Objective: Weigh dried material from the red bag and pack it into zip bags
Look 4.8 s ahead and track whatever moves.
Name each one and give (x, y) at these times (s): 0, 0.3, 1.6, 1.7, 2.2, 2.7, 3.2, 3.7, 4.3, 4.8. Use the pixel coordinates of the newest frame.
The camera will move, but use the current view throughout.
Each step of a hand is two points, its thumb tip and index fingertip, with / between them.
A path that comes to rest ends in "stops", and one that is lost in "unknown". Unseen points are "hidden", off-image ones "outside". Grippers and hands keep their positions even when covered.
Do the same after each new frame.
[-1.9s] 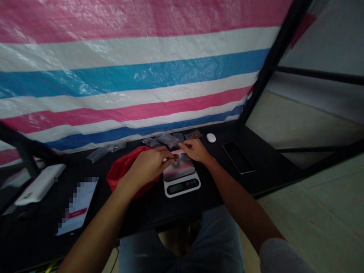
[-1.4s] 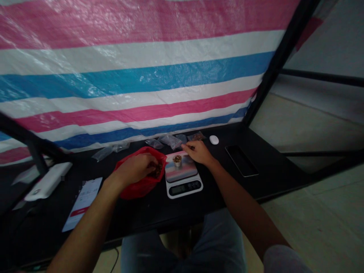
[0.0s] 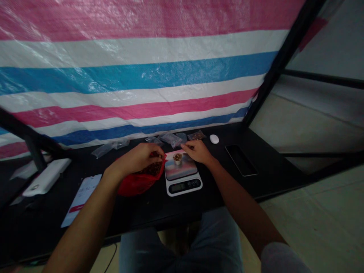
left hand: (161, 159)/(165, 159) (178, 156)/(181, 159) (175, 157)/(181, 158) (176, 158)/(181, 159) (171, 155)/(175, 153) (160, 166)/(163, 167) (169, 164)/(169, 167) (172, 172)/(177, 169) (174, 155)/(178, 151) (169, 154)/(174, 152)

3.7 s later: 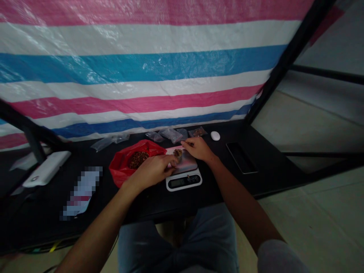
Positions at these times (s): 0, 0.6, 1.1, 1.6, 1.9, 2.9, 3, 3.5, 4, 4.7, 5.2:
left hand: (172, 168)/(177, 165) (174, 151)/(178, 148) (169, 150)/(174, 148) (170, 154)/(176, 145) (173, 154)/(177, 149) (168, 154)/(172, 155) (167, 154)/(172, 155) (164, 157)/(168, 158) (174, 151)/(178, 154) (180, 156)/(183, 159) (186, 174)/(187, 174)
right hand: (181, 143)/(188, 151) (181, 143)/(187, 151) (181, 143)/(186, 151) (177, 152)/(172, 150) (177, 152)/(173, 151) (180, 146)/(178, 148) stops

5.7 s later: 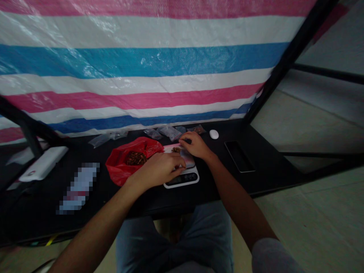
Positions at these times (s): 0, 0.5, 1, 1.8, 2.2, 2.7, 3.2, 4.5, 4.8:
left hand: (182, 168)/(182, 169) (174, 149)/(175, 152) (165, 167)/(166, 168) (175, 145)/(177, 149) (172, 142)/(175, 146) (153, 178)/(156, 179) (172, 146)/(174, 148) (159, 137)/(163, 138) unknown
right hand: (179, 141)/(179, 143) (180, 141)/(178, 144) (179, 141)/(178, 144) (181, 141)/(179, 144) (180, 141)/(179, 144) (180, 142)/(178, 144) (179, 142)/(177, 145) (181, 140)/(180, 143) (192, 130)/(190, 128)

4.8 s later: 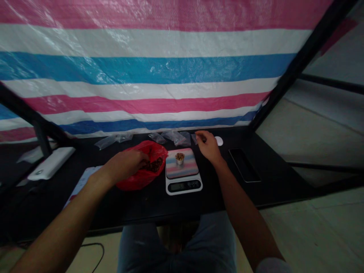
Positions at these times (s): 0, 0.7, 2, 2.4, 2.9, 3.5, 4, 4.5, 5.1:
red plastic bag of dried material: (142, 166) (142, 166) (142, 166) (142, 166) (142, 166) (142, 166) (142, 166) (142, 166) (128, 162)
small clear cup: (180, 159) (180, 159) (181, 153) (181, 152) (176, 151) (173, 152) (178, 154) hidden hidden
small clear zip bag: hidden (181, 137) (168, 158) (170, 156) (170, 155) (170, 156) (159, 146) (170, 153) (178, 131)
right hand: (197, 137)/(194, 135) (201, 136)/(199, 132) (180, 159)/(176, 151) (179, 158)/(176, 149) (176, 153)/(172, 145) (177, 154)/(175, 144) (179, 160)/(174, 150) (172, 159)/(168, 150) (178, 137)/(176, 137)

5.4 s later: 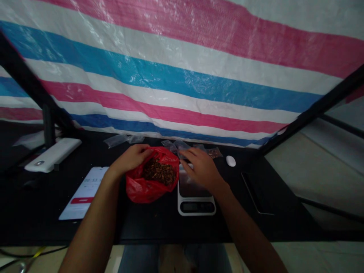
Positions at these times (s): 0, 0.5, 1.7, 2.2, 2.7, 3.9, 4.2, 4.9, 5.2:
left hand: (156, 150)/(151, 157) (152, 147)/(150, 140) (156, 143)/(160, 143) (157, 144)/(160, 143) (158, 145)/(161, 144) (179, 168)/(185, 167) (171, 162)/(169, 162) (174, 168)/(177, 167) (176, 165)/(178, 166)
right hand: (180, 163)/(176, 156) (165, 190)/(156, 195) (162, 173)/(158, 175) (183, 169)/(180, 170) (196, 173)/(191, 175) (198, 177)/(198, 177) (200, 178)/(195, 179) (203, 177)/(198, 179) (202, 177)/(198, 177)

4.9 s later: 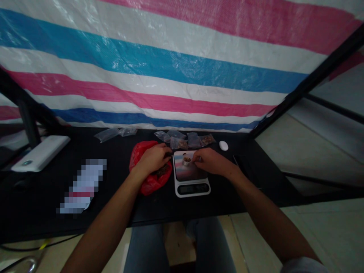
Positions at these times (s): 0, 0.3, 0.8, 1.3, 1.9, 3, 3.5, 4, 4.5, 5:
left hand: (170, 156)/(172, 155) (171, 153)/(173, 154) (184, 151)/(187, 148) (157, 136)/(156, 130) (153, 138)/(156, 138) (144, 138)/(144, 133) (155, 144)/(161, 148) stops
right hand: (198, 162)/(193, 165) (197, 162)/(193, 163) (194, 156)/(189, 155) (187, 153)/(184, 155) (178, 151)/(175, 155) (152, 172)/(149, 161) (159, 166)/(154, 170) (165, 159)/(162, 161) (189, 158)/(187, 161) (189, 160)/(188, 160)

